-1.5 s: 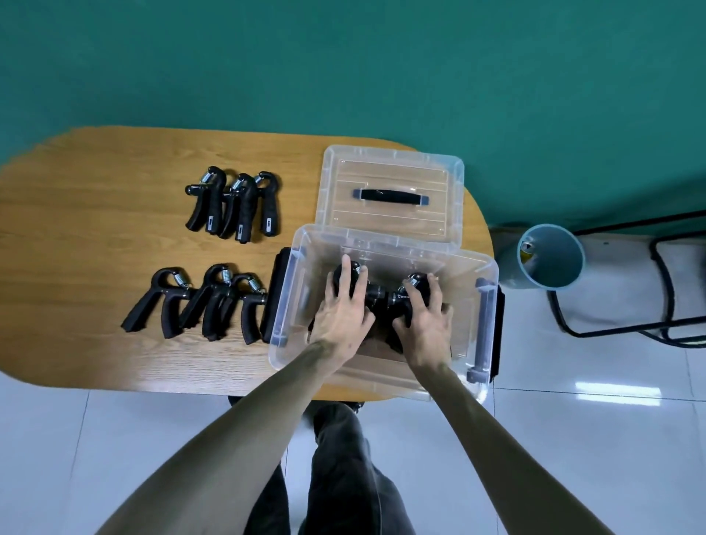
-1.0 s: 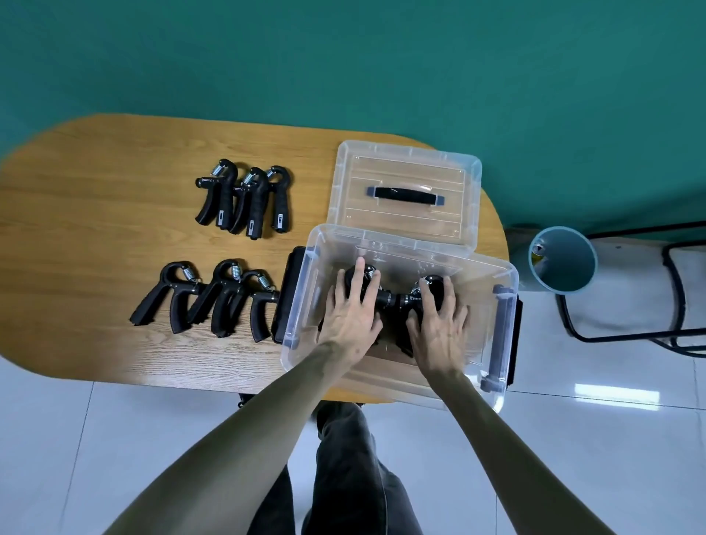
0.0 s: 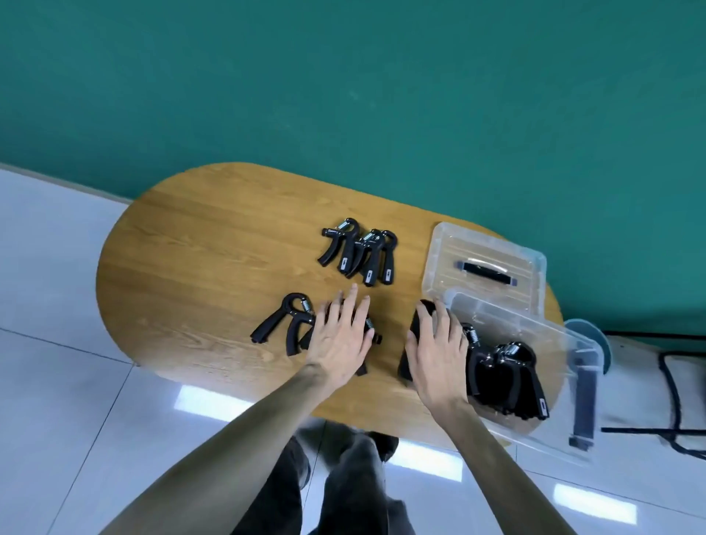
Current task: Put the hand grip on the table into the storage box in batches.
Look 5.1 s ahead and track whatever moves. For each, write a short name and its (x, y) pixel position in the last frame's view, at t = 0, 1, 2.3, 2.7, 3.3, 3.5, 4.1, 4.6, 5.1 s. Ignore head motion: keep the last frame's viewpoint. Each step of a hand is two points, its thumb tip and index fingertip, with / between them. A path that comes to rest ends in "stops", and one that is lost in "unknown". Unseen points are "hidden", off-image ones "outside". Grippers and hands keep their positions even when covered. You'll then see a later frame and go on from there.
black hand grip: (287, 322) (287, 322) (275, 314) (271, 310) (301, 312) (342, 318) (493, 356) (481, 353) (476, 353)
black hand grip with counter: (341, 244) (341, 244) (327, 243) (326, 266) (374, 318) (419, 327) (555, 388) (533, 373) (527, 370)
left hand: (369, 327)/(360, 296) (305, 321)/(300, 292) (288, 321)/(284, 287) (286, 312)/(274, 281) (321, 315)/(310, 277) (361, 320)/(354, 278) (506, 366)/(511, 327) (489, 356)/(489, 324) (482, 358)/(483, 325)
right hand: (415, 334)/(425, 309) (335, 270)/(343, 253) (322, 253)/(318, 223) (319, 282)/(318, 246) (363, 332)/(368, 282) (402, 344)/(416, 293) (539, 404)/(562, 360) (525, 385)/(536, 348) (514, 378)/(526, 348)

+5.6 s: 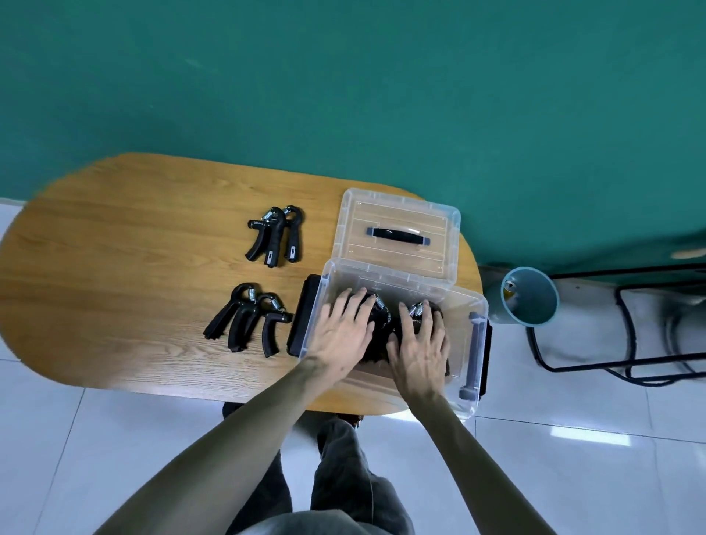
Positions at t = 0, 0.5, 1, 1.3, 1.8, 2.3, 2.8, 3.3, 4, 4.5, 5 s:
black hand grip: (234, 314) (234, 314) (234, 314) (234, 314) (234, 314) (233, 310) (232, 311) (208, 295) (256, 300) (370, 324) (367, 319)
black hand grip with counter: (266, 235) (266, 235) (266, 235) (266, 235) (266, 235) (271, 233) (267, 235) (267, 260) (340, 306) (440, 346) (428, 332)
left hand: (370, 321)/(367, 294) (238, 296)/(243, 267) (196, 313)/(192, 285) (231, 310)/(225, 286) (246, 312)/(237, 284) (246, 313)/(237, 285) (243, 324)/(235, 283) (222, 296)/(214, 259) (277, 297)/(273, 253) (381, 330)/(385, 291) (373, 324)/(376, 287)
right hand: (395, 340)/(406, 311) (306, 327)/(319, 292) (240, 306)/(251, 276) (246, 285)/(253, 259) (249, 254)/(257, 229) (247, 245)/(258, 215) (258, 254)/(256, 218) (248, 276)/(257, 239) (321, 321)/(333, 276) (418, 363)/(436, 323) (415, 346)/(428, 308)

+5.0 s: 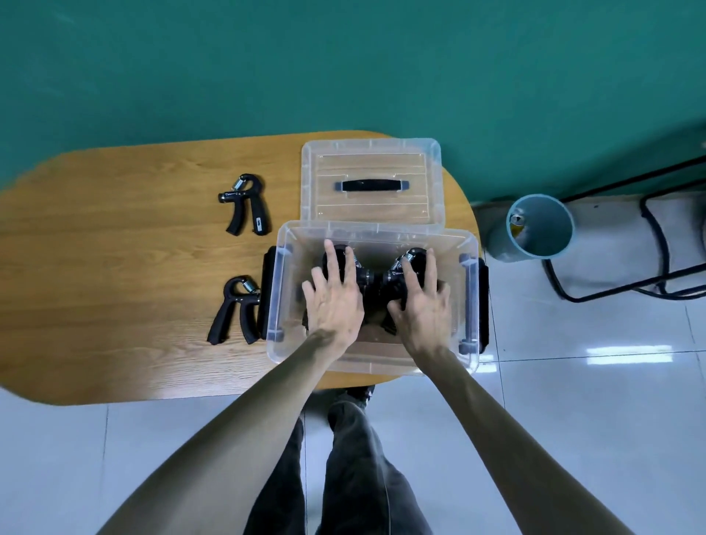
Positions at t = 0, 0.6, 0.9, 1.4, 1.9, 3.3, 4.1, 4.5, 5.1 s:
black hand grip: (237, 309) (237, 309) (237, 309) (237, 309) (237, 309) (182, 291) (136, 301) (248, 297) (334, 283)
black hand grip with counter: (246, 203) (246, 203) (246, 203) (246, 203) (246, 203) (233, 204) (256, 288) (359, 298) (419, 287)
left hand: (348, 289)/(343, 247) (354, 278)/(334, 248) (327, 259)/(309, 230) (212, 276)/(191, 245) (223, 302)/(203, 274) (198, 289)/(172, 247) (147, 300)/(110, 244) (266, 303)/(252, 244) (349, 279)/(340, 235)
right hand: (400, 304)/(408, 260) (395, 286)/(412, 259) (361, 266)/(372, 243) (242, 244)/(250, 215) (209, 217)/(220, 192) (213, 215)/(203, 178) (226, 318)/(210, 261) (322, 324)/(321, 268) (403, 306)/(410, 259)

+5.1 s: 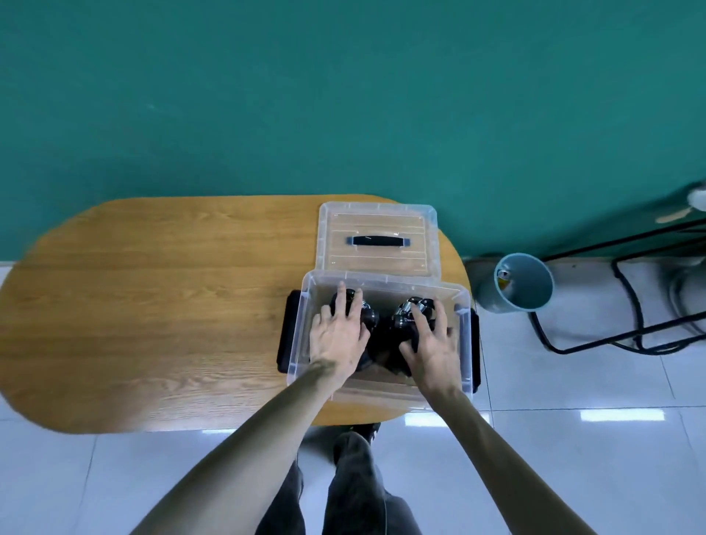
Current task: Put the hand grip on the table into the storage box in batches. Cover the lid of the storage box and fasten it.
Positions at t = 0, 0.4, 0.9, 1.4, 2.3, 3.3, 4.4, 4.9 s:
clear lid with black handle: (377, 240) (377, 240) (377, 240) (377, 240) (377, 240) (385, 230) (390, 249) (382, 332)
left hand: (363, 321)/(356, 284) (360, 322)/(357, 285) (365, 316)/(350, 283) (302, 277)/(286, 238) (351, 226)/(343, 195) (367, 233)/(352, 201) (365, 256)/(347, 209) (363, 337)/(345, 294)
right hand: (407, 346)/(414, 307) (404, 341)/(408, 305) (405, 329)/(413, 308) (405, 326)/(422, 311) (425, 232)/(427, 212) (413, 237)/(412, 220) (425, 256)/(434, 230) (418, 340)/(426, 315)

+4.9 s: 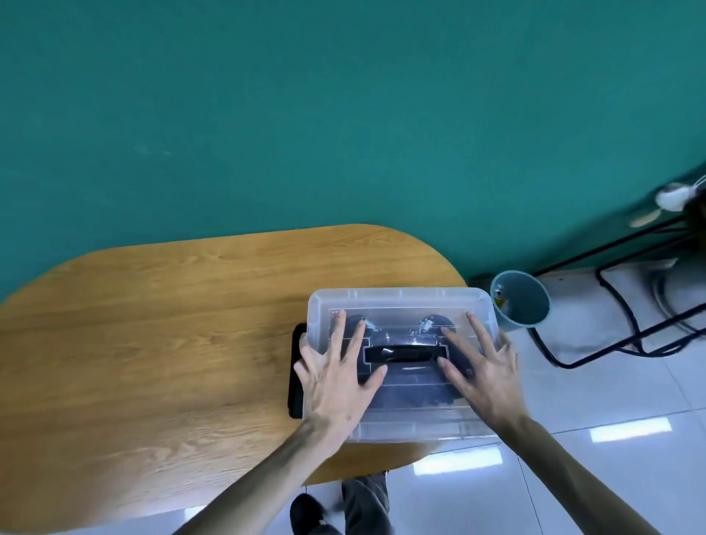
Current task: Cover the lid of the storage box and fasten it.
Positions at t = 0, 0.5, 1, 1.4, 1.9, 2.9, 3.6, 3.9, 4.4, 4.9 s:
left hand: (384, 363)/(358, 318) (380, 370)/(355, 329) (369, 353)/(345, 311) (370, 353)/(347, 310) (378, 346)/(356, 301) (372, 349)/(352, 307) (369, 358)/(344, 326) (346, 352)/(317, 323) (353, 361)/(328, 316) (352, 366)/(333, 328)
right hand: (442, 360)/(445, 332) (443, 370)/(446, 339) (458, 348)/(481, 316) (458, 342)/(480, 309) (451, 333)/(465, 300) (462, 333)/(470, 302) (479, 341)/(479, 313) (481, 348)/(497, 317) (476, 357)/(493, 321) (457, 360)/(478, 319)

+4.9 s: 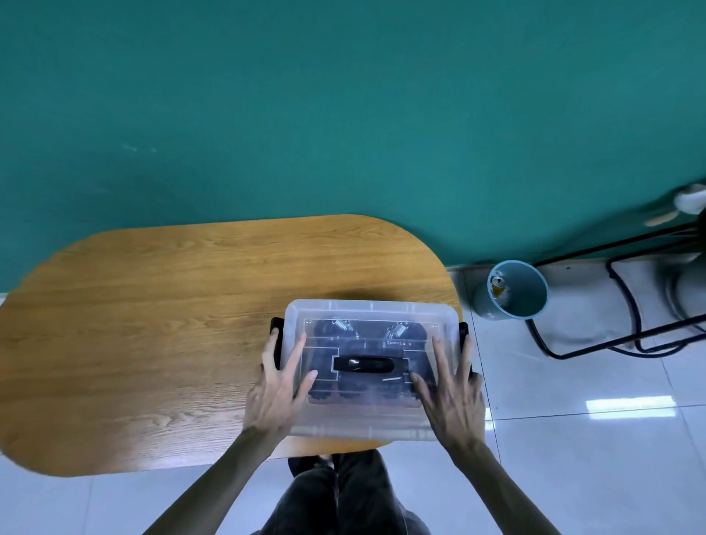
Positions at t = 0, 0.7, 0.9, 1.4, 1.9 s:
left hand: (318, 372)/(304, 334) (338, 374)/(312, 330) (339, 374)/(314, 330) (339, 375)/(315, 332) (324, 372)/(316, 330)
right hand: (416, 373)/(443, 335) (403, 380)/(432, 341) stops

